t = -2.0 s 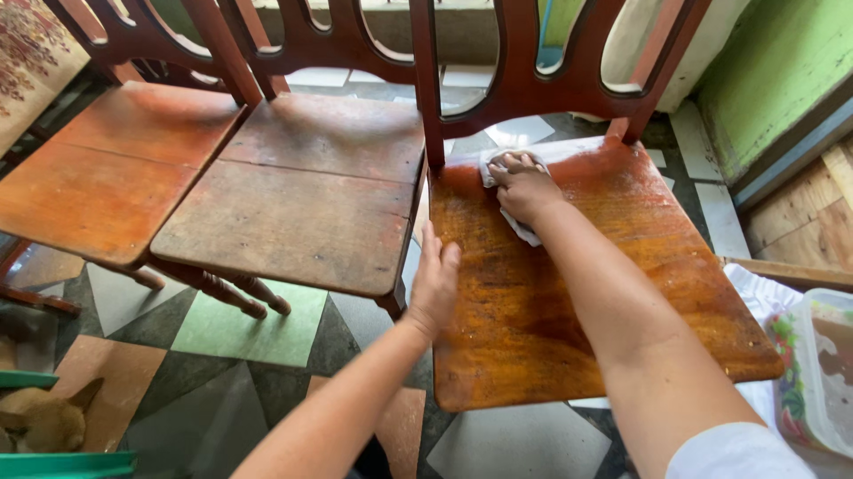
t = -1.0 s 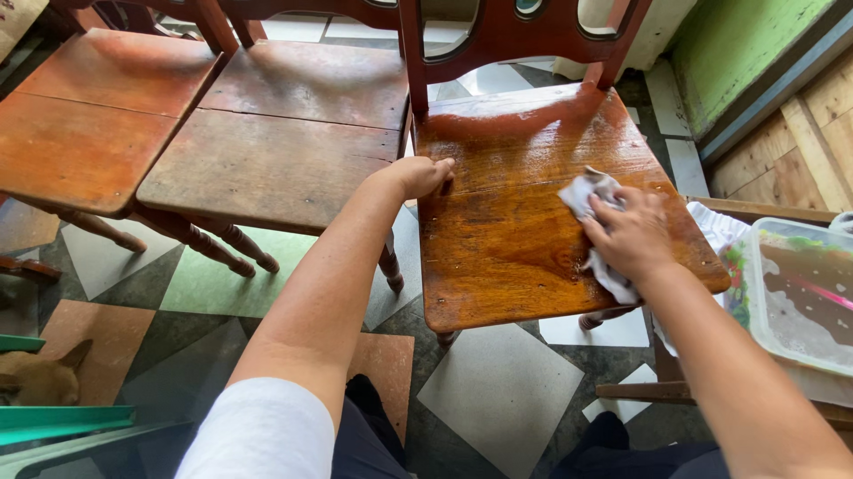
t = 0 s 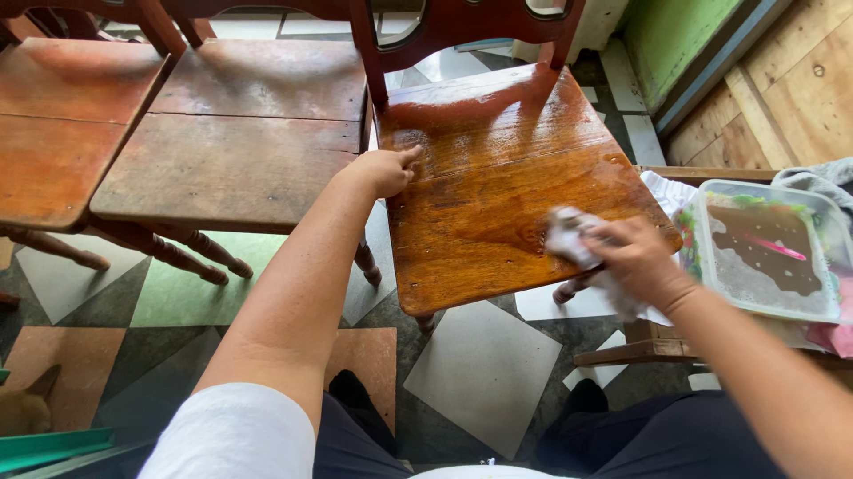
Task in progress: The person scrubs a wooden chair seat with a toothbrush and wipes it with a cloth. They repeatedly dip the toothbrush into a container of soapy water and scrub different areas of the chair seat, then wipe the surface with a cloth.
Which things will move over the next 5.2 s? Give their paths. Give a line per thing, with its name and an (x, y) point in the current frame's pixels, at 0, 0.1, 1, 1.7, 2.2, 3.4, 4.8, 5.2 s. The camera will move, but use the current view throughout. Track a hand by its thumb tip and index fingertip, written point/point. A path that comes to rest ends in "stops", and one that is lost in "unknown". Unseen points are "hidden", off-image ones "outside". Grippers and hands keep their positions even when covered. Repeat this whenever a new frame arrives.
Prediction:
stained white cloth: (581, 245) (652, 223) (587, 164) (664, 190) (571, 164) stops
pink and white toothbrush: (777, 247) (777, 247) (777, 247) (777, 247) hidden (791, 217) (477, 198) (489, 194)
left hand: (412, 174)/(423, 146) (422, 184)/(428, 152) (433, 181)/(431, 147) (432, 182)/(431, 149) (432, 185)/(431, 151) (421, 171)/(424, 155) (427, 172)/(436, 149) (411, 172)/(439, 152)
right hand: (598, 270)/(585, 245) (664, 231)/(643, 220) (587, 172)/(585, 148) (676, 160)/(668, 133) (730, 238)/(732, 209) (784, 234)/(777, 222) (488, 206)/(484, 208) (497, 205)/(492, 204)

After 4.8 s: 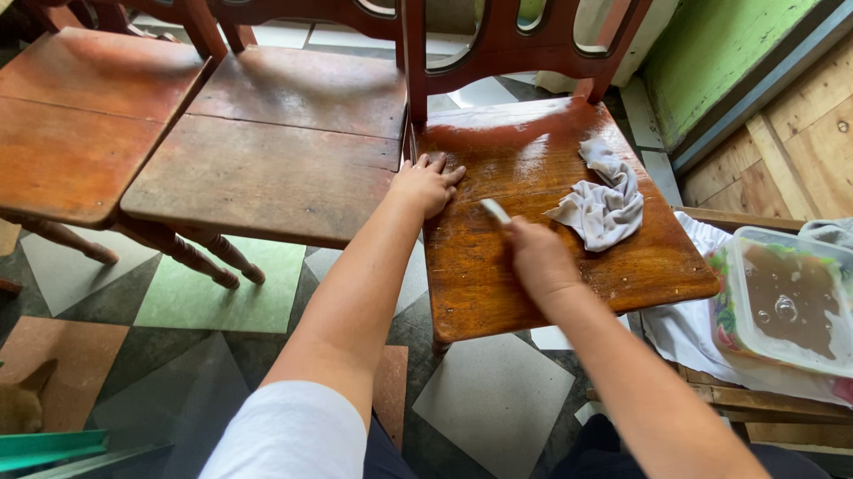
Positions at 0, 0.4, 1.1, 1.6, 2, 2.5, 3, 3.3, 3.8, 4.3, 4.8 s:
pink and white toothbrush: (507, 224) (518, 220) (483, 232) (522, 235) (512, 235) (552, 229) (532, 231) (539, 229) (571, 229) (545, 231) (553, 226)
left hand: (453, 191)/(464, 169) (437, 190)/(466, 173) (438, 188)/(467, 172) (435, 192)/(462, 173) (437, 186)/(460, 175) (433, 192)/(458, 175) (435, 192)/(459, 178) (433, 192)/(457, 180) (436, 192)/(457, 179) (431, 193)/(454, 179) (429, 197)/(454, 182)
right hand: (515, 232)/(511, 233) (525, 231)/(518, 229) (486, 243)/(489, 239) (515, 225)/(521, 225) (507, 227)/(511, 230) (536, 219)/(540, 219) (527, 216)/(530, 218) (531, 215)/(534, 216) (561, 211)/(567, 213) (536, 217)/(539, 216) (557, 228)/(558, 227)

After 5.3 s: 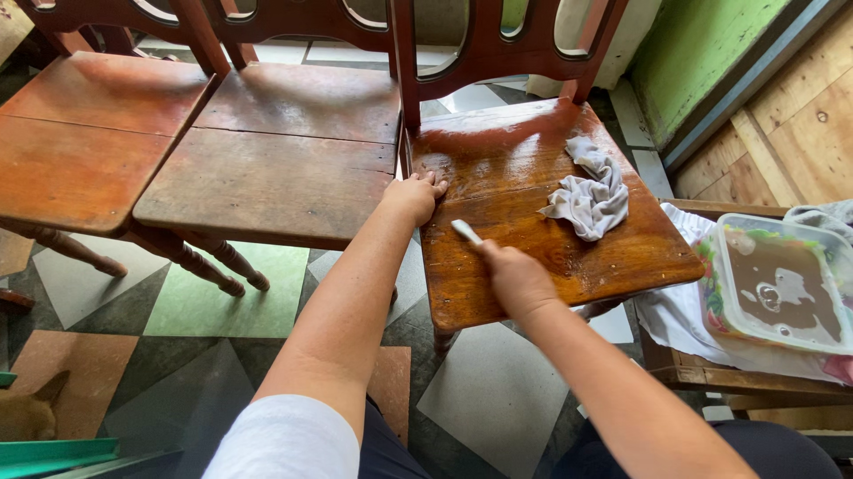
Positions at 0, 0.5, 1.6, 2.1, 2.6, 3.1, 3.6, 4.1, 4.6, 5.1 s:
pink and white toothbrush: (480, 243) (469, 249) (549, 206) (562, 203) (518, 209) (471, 229) (469, 251) (479, 249) (512, 240) (551, 225)
left hand: (424, 198)/(448, 183) (427, 195)/(447, 183) (436, 188)/(436, 180) (435, 189)/(437, 182) (415, 194)/(435, 184) (413, 195)/(430, 196) (429, 186)/(429, 183) stops
right hand: (498, 256)/(486, 250) (490, 260)/(482, 259) (540, 208)/(536, 214) (556, 205)/(553, 211) (522, 217)/(522, 222) (487, 244)/(474, 241) (489, 261)/(483, 258) (500, 266)/(488, 259) (527, 255)/(512, 248) (555, 241)/(544, 237)

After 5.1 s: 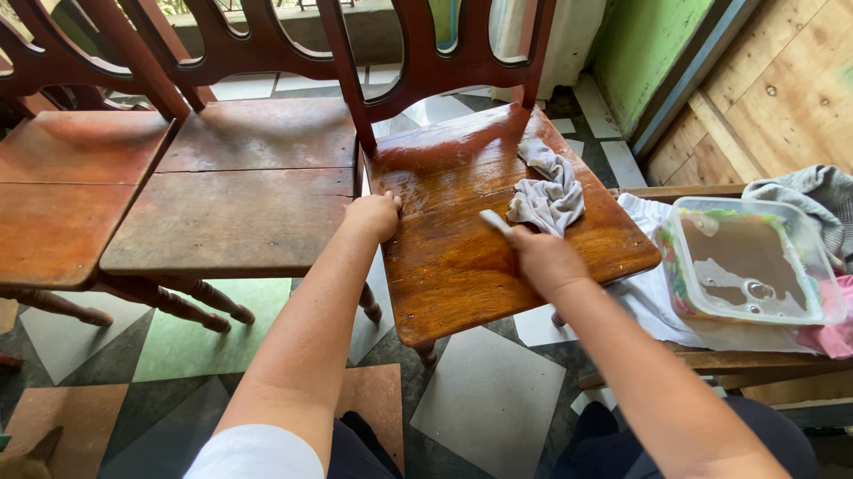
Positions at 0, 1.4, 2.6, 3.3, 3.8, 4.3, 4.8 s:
stained white cloth: (548, 193) (547, 193) (397, 267) (551, 261) (457, 226) (387, 158) (504, 133)
pink and white toothbrush: (508, 230) hidden (711, 288) stops
left hand: (394, 203)/(394, 203) (534, 237)/(537, 241) (384, 194)/(373, 167) (418, 249)/(409, 211) (436, 238)/(399, 195) (440, 228)/(401, 181) (449, 238)/(420, 197)
right hand: (520, 244)/(511, 241) (650, 221)/(653, 194) (381, 308)/(377, 254) (564, 246)/(555, 220) (446, 268)/(432, 238) (377, 186)/(359, 170) (499, 128)/(493, 112)

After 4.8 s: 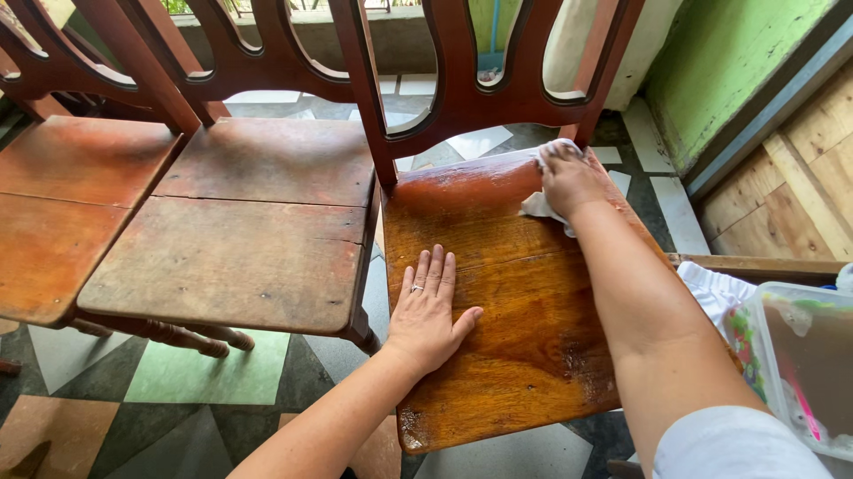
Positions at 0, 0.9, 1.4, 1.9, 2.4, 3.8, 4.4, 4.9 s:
glossy wooden chair: (526, 277) (526, 277) (526, 277) (526, 277) (536, 256) (546, 309) (542, 220) (534, 185)
stained white cloth: (554, 180) (504, 319) (637, 333) (635, 324) (644, 283) (656, 354) (641, 238) (631, 187)
left hand: (478, 310)/(448, 254) (473, 271)/(468, 240) (507, 464)/(508, 370) (460, 450)/(516, 373) (458, 396)/(522, 330) (409, 458)/(503, 398) (410, 310)/(494, 263) (420, 262)/(430, 206)
right hand: (546, 169)/(541, 149) (487, 373)/(474, 332) (637, 362)/(630, 323) (643, 405)/(623, 339) (643, 357)/(633, 295) (650, 429)/(629, 365) (641, 289)/(618, 256) (638, 244)/(621, 207)

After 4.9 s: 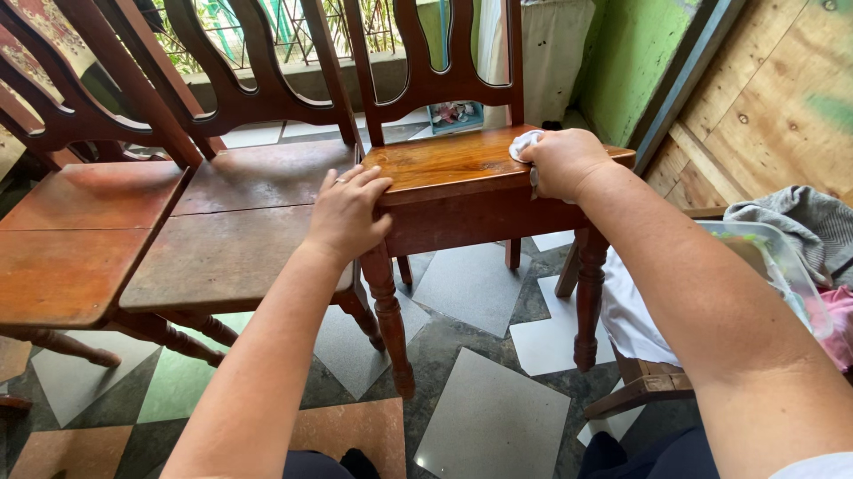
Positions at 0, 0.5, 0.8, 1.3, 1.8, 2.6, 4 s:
stained white cloth: (528, 150) (529, 142) (515, 150) (445, 180) (574, 164) (579, 161) (446, 205)
left hand: (386, 220)/(389, 178) (412, 194)/(419, 162) (425, 197)/(424, 175) (437, 191)/(422, 181) (442, 197)/(436, 162) (442, 199)/(436, 161) (428, 139)/(434, 171)
right hand: (540, 190)/(526, 167) (542, 177)/(531, 147) (511, 183)/(502, 151) (446, 183)/(428, 154) (597, 147)/(586, 134) (571, 148)/(594, 128) (448, 197)/(443, 170)

